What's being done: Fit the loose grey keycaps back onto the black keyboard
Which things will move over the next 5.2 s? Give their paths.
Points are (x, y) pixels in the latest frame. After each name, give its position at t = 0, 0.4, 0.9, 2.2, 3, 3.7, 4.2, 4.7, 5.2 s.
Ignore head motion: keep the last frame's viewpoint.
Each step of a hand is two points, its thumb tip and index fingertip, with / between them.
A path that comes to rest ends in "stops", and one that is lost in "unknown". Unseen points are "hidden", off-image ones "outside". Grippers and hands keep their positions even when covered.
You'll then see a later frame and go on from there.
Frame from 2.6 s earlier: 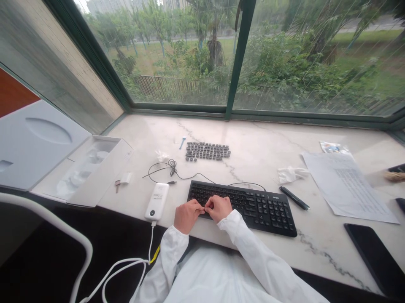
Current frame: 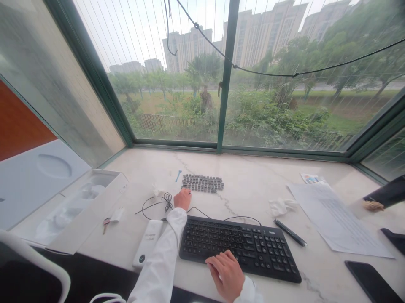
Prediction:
grey keycap: (190, 191) (192, 197) (196, 245) (195, 250) stops
left hand: (191, 195)/(191, 193) (194, 198)/(194, 197) (198, 247)/(196, 241) (197, 253)/(196, 249) (193, 251)/(195, 247) (192, 252)/(194, 247) (193, 253)/(192, 253) stops
right hand: (213, 264)/(209, 267) (216, 256)/(212, 259) (212, 255)/(208, 257) (208, 255)/(206, 258) (197, 244)/(198, 249) (199, 243)/(199, 247) (196, 247)/(198, 250) stops

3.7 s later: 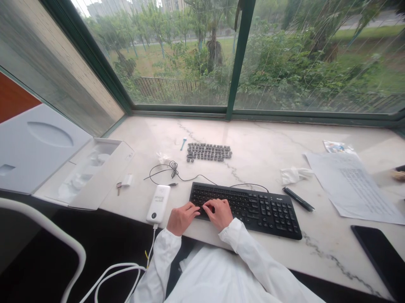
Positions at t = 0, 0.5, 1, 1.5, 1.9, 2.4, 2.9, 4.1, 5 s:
left hand: (199, 213)/(200, 208) (199, 213)/(199, 213) (199, 213)/(199, 211) (200, 214)/(199, 211) (200, 214)/(199, 210) (200, 213)/(198, 212) (200, 210)/(200, 214) (191, 212)/(194, 207) (192, 165)/(192, 162)
right hand: (205, 205)/(205, 209) (202, 209)/(204, 211) (203, 209)/(204, 211) (203, 209)/(204, 212) (203, 209)/(204, 211) (204, 209)/(204, 211) (204, 209)/(205, 212) (207, 215)/(201, 208) (208, 222)/(203, 217)

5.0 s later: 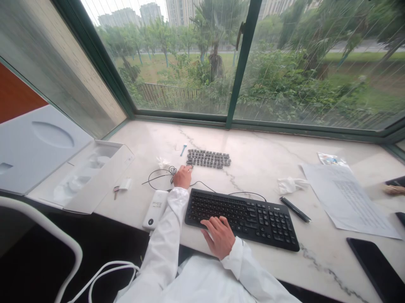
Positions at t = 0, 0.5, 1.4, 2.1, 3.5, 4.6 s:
grey keycap: (191, 167) (192, 166) (194, 219) stops
left hand: (191, 171)/(192, 169) (193, 168)/(193, 166) (195, 221)/(195, 217) stops
right hand: (206, 230)/(202, 224) (212, 226)/(207, 224) (205, 226)/(203, 224) (208, 225)/(205, 223) (202, 225)/(196, 217) (200, 223)/(196, 216)

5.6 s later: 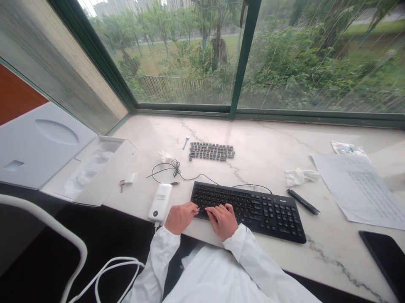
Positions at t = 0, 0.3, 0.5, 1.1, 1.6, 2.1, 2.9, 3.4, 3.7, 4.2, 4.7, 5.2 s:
left hand: (197, 212)/(197, 212) (197, 213)/(199, 208) (195, 211)/(198, 207) (197, 211)/(200, 209) (197, 210)/(200, 211) (197, 210)/(200, 211) (196, 210)/(197, 207) (197, 210)/(198, 209) (196, 211)/(199, 210) (197, 210)/(200, 209) (189, 211)/(192, 203) (186, 206)/(189, 201)
right hand: (211, 212)/(207, 211) (212, 212)/(208, 212) (212, 212)/(209, 212) (213, 212)/(209, 212) (211, 211)/(207, 211) (211, 212)/(208, 211) (204, 217)/(198, 210) (204, 218)/(199, 212) (204, 218)/(200, 214) (204, 216)/(200, 216) (207, 217)/(201, 209) (203, 220)/(198, 211)

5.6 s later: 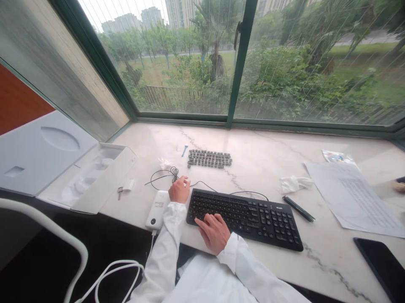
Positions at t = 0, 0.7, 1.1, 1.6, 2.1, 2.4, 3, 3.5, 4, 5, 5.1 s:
grey keycap: (189, 167) (190, 167) (194, 190) (186, 217) (186, 216) (187, 216) (190, 216) stops
left hand: (189, 182)/(188, 179) (192, 168)/(189, 167) (196, 191)/(193, 190) (192, 217)/(188, 217) (192, 218)/(188, 215) (193, 219)/(188, 215) (189, 219)/(191, 213) stops
right hand: (202, 228)/(196, 221) (209, 227)/(204, 225) (210, 222)/(205, 221) stops

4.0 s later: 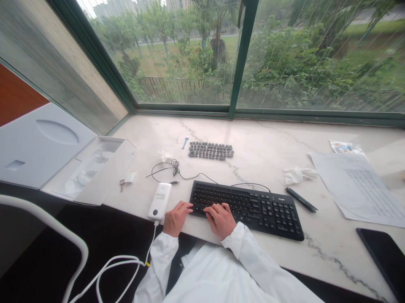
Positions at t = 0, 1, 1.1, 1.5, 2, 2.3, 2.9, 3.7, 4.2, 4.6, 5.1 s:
left hand: (191, 209)/(193, 206) (191, 208)/(192, 205) (191, 208)/(192, 205) (190, 208)/(193, 206) (191, 209)/(192, 208) (190, 207)/(191, 210) (191, 207)/(194, 205) (192, 205)/(192, 209) (192, 205)/(192, 209) (185, 210)/(188, 204) (186, 218)/(194, 207)
right hand: (210, 213)/(205, 212) (210, 213)/(205, 212) (210, 213)/(205, 212) (210, 213)/(205, 212) (206, 214)/(199, 210) (202, 216)/(195, 207) (202, 217)/(194, 207) (201, 217)/(193, 208) (200, 217)/(194, 211) (205, 218)/(198, 211) (204, 219)/(198, 211)

